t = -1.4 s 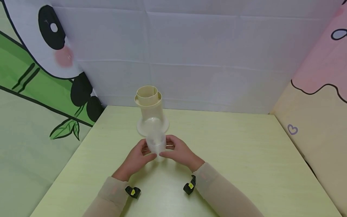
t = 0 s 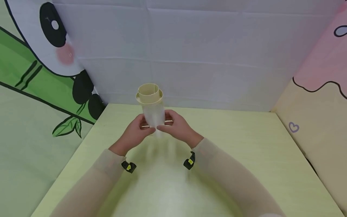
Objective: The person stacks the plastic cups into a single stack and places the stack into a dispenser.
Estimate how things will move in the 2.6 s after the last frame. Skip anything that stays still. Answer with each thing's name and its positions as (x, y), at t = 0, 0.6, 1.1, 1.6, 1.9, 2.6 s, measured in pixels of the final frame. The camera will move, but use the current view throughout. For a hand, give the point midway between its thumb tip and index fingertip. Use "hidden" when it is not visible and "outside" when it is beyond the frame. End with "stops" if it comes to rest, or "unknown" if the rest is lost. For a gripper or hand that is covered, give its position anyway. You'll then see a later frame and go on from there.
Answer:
stack of clear plastic cups: (155, 116) (153, 99) (151, 82) (148, 73) (148, 71) (147, 75)
left hand: (149, 121) (147, 101) (145, 86) (141, 77) (141, 74) (141, 79)
right hand: (154, 119) (153, 99) (151, 84) (145, 74) (145, 71) (145, 76)

